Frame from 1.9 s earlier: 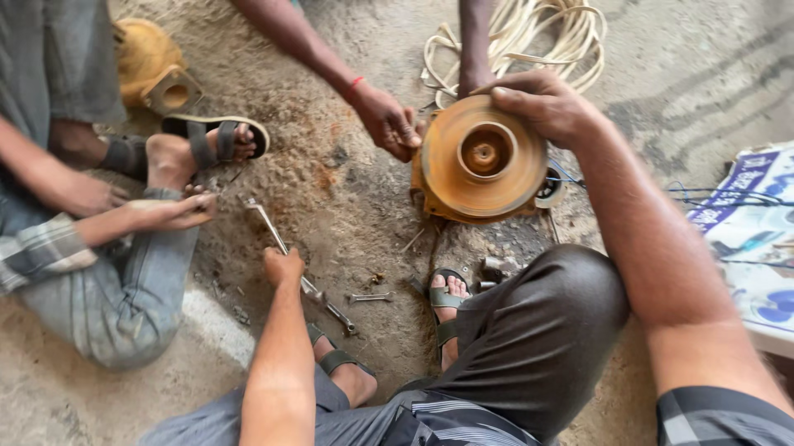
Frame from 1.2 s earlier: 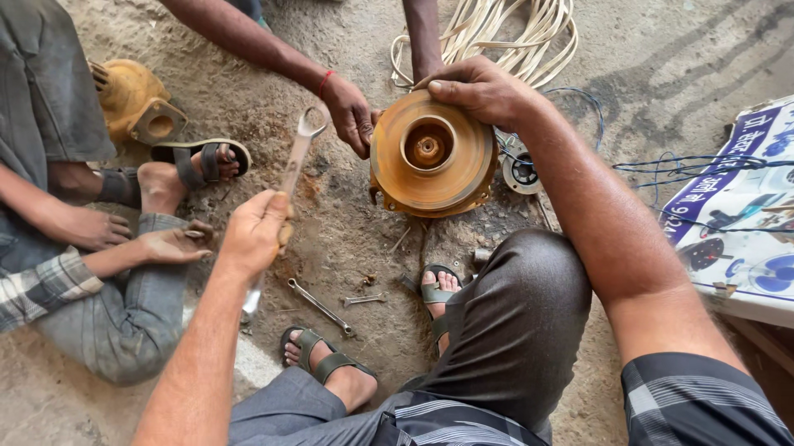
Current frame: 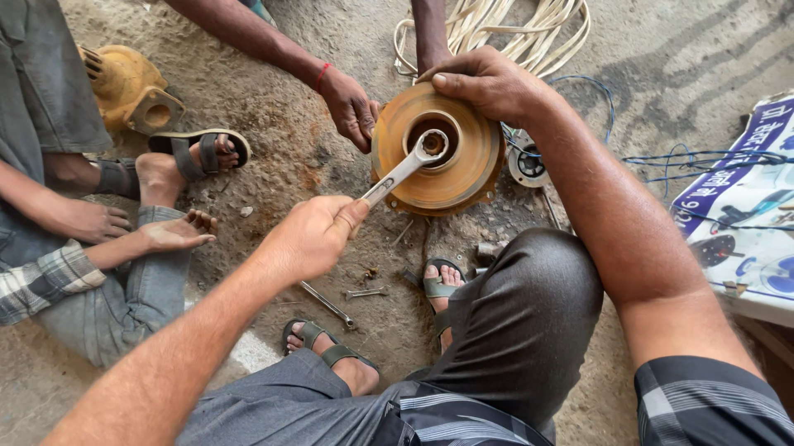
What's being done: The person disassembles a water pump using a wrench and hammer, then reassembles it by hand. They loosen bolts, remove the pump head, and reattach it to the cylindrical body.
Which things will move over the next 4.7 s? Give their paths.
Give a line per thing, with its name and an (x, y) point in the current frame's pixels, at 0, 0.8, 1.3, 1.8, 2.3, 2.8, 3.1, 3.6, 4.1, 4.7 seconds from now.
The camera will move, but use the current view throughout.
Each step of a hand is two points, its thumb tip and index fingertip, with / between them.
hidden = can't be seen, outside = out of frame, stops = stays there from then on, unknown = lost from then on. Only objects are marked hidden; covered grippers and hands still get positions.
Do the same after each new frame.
large silver ring wrench: (341, 223) (331, 211) (252, 221) (461, 297) (463, 285) (419, 272) (428, 267) (419, 270) (361, 244) (312, 179)
left hand: (367, 202)/(348, 235) (359, 194)/(349, 221) (271, 193)/(316, 210) (499, 307)/(465, 284) (489, 307)/(465, 289) (432, 281)/(422, 226) (440, 265)/(410, 184) (428, 270)/(406, 192) (377, 242)/(376, 221) (345, 177)/(310, 187)
right hand: (435, 83)/(427, 84) (441, 92)/(433, 90) (439, 90)/(434, 87) (441, 92)/(431, 95) (437, 93)/(428, 93) (448, 94)/(438, 87) (459, 100)/(451, 83) (442, 194)/(425, 101) (424, 195)/(415, 108) (419, 201)/(407, 119)

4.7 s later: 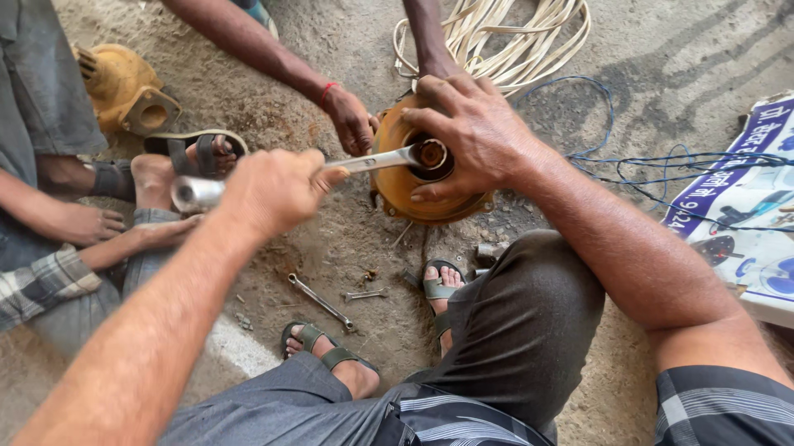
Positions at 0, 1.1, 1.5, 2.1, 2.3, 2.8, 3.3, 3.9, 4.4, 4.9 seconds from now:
large silver ring wrench: (310, 173) (339, 238) (327, 211) (315, 180) (324, 205) (348, 241) (349, 233) (335, 226) (322, 198) (330, 204)
left hand: (345, 171)/(308, 182) (367, 219)/(347, 236) (347, 203)/(325, 214) (334, 181)/(307, 181) (345, 200)/(320, 209) (371, 220)/(356, 235) (367, 218)/(350, 230) (359, 216)/(335, 225) (346, 191)/(319, 202) (361, 212)/(328, 214)
right hand: (421, 197)/(409, 111) (424, 186)/(420, 86) (422, 188)/(411, 116) (429, 191)/(415, 126) (430, 178)/(430, 106) (417, 181)/(418, 90) (409, 174)/(412, 90) (425, 186)/(408, 120) (425, 186)/(402, 133) (425, 189)/(406, 121)

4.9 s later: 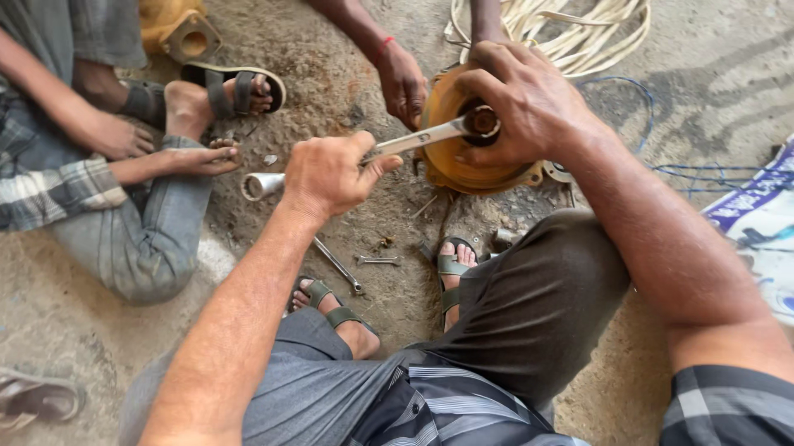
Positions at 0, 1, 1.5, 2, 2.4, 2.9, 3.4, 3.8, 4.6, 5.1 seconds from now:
large silver ring wrench: (370, 152) (303, 188) stops
rusty cylindrical water pump: (481, 131) (476, 118) (477, 133) (483, 129) (493, 110) (497, 110) (509, 102) stops
short steel chisel: (427, 254) (427, 254) (427, 254) (435, 256) (403, 231) (416, 74) (533, 45) (540, 36) (544, 39) (537, 38)
ball-peen hammer: hidden hidden hidden hidden hidden hidden hidden hidden (632, 201) (744, 86)
left hand: (402, 163)/(365, 164) (305, 189)/(293, 181) (413, 217)/(411, 213) (442, 258)/(441, 232) (414, 218)/(404, 219) (416, 34)/(415, 21) (514, 15)/(524, 58) (510, 49)/(529, 39) (540, 81)/(560, 61) (546, 82)/(554, 48)
right hand: (466, 153)/(462, 80) (479, 141)/(476, 61) (474, 125)/(476, 66) (476, 121)/(479, 60) (486, 139)/(478, 60) (494, 131)/(496, 41) (585, 172)/(586, 168) (503, 278)/(515, 288) (617, 215)/(631, 228) (710, 101)/(751, 96)

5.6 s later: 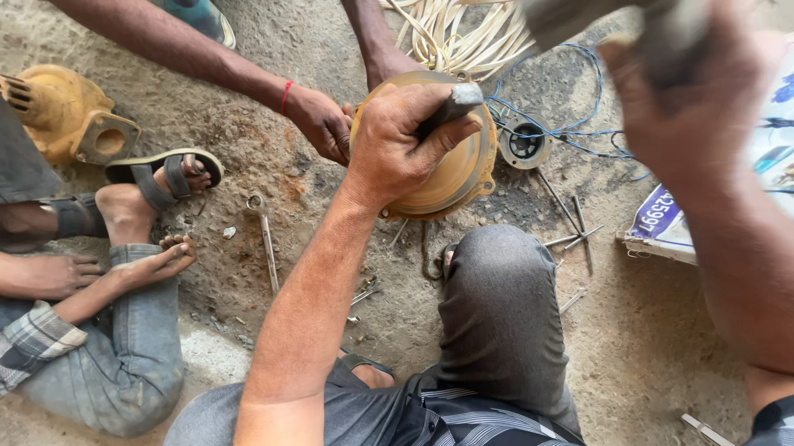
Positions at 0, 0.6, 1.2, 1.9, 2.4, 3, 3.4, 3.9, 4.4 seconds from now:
short steel chisel: (444, 114) (424, 121) (440, 126) (446, 129) (417, 119) (365, 136) (334, 143) (345, 147) (356, 154)
ball-peen hammer: (670, 43) (602, 118) (783, 125) (737, 105) (774, 132) (635, 169) (610, 175) (603, 137) (646, 80)
left hand: (478, 128)/(470, 100) (463, 127)/(454, 121) (476, 138)/(469, 118) (478, 144)/(464, 126) (439, 130)/(449, 108) (379, 145)/(386, 127) (337, 148)/(354, 122) (365, 154)/(380, 127) (374, 166)/(386, 137)
right hand: (612, 74)/(631, 56) (609, 97)/(612, 106) (711, 139)/(723, 136) (765, 9)/(756, 21) (705, 118)/(712, 117) (594, 191)/(611, 186) (573, 194)/(590, 183) (564, 157)/(586, 145) (572, 79)/(567, 46)

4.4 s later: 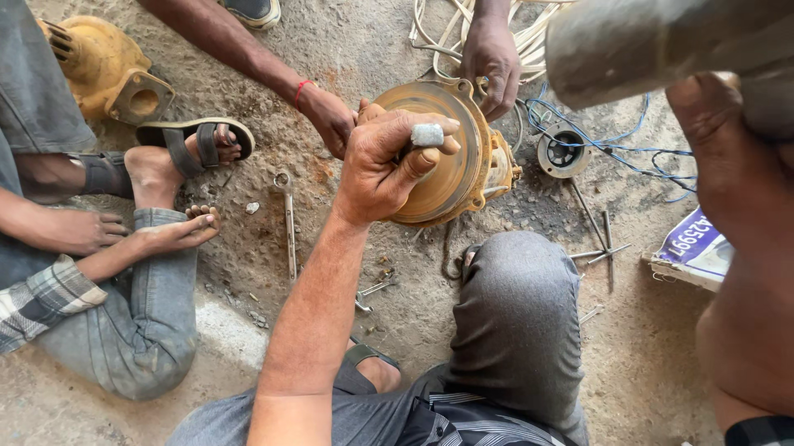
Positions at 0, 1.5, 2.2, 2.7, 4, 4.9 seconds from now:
short steel chisel: (417, 142) (426, 121) (430, 130) (423, 135) (429, 128) (422, 130)
ball-peen hammer: (757, 99) (558, 103) (663, 110) (570, 134) (683, 145) (580, 141)
left hand: (437, 157)/(450, 128) (464, 132)/(454, 123) (447, 151)/(467, 129) (462, 152)/(459, 126) (451, 150)/(467, 128) (453, 150)/(458, 135)
right hand: (667, 89)/(669, 52) (600, 97)/(601, 75) (627, 113)/(647, 113) (591, 127)/(596, 119) (641, 135)/(659, 127) (615, 132)/(614, 134)

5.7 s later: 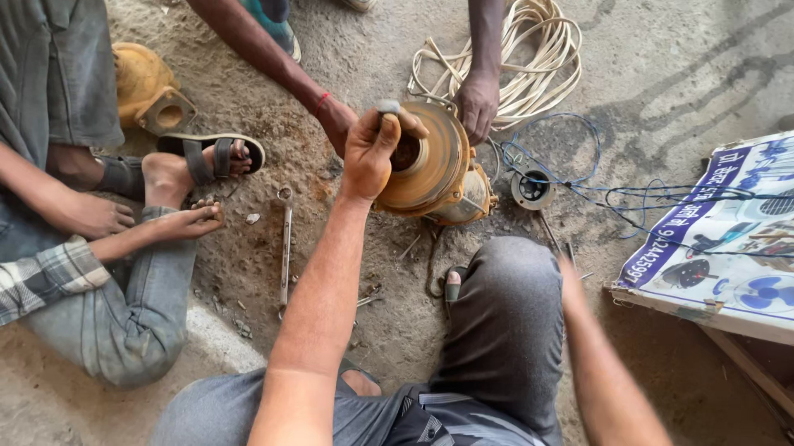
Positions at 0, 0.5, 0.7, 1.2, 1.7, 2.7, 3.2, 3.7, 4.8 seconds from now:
rusty cylindrical water pump: (434, 166) (427, 172) (428, 169) (418, 178) (408, 185) (375, 203) (397, 203) (385, 209) (397, 209)
short steel chisel: (392, 124) (363, 138) (336, 174) (323, 266) (323, 275) stops
left hand: (392, 124)/(410, 124) (340, 128)/(369, 128) (296, 157)/(329, 153) (325, 253)/(320, 252) (323, 164)/(324, 152) (234, 242)/(230, 235) (286, 204)/(299, 194) (292, 201)/(298, 200) (293, 202)/(287, 195)
right hand: (526, 255)/(542, 254) (384, 112)/(397, 96) (396, 139)/(395, 111) (398, 136)/(383, 123) (404, 149)/(386, 136) (299, 204)/(309, 186) (295, 201)/(292, 181) (530, 163)/(518, 164) (482, 185)/(470, 192)

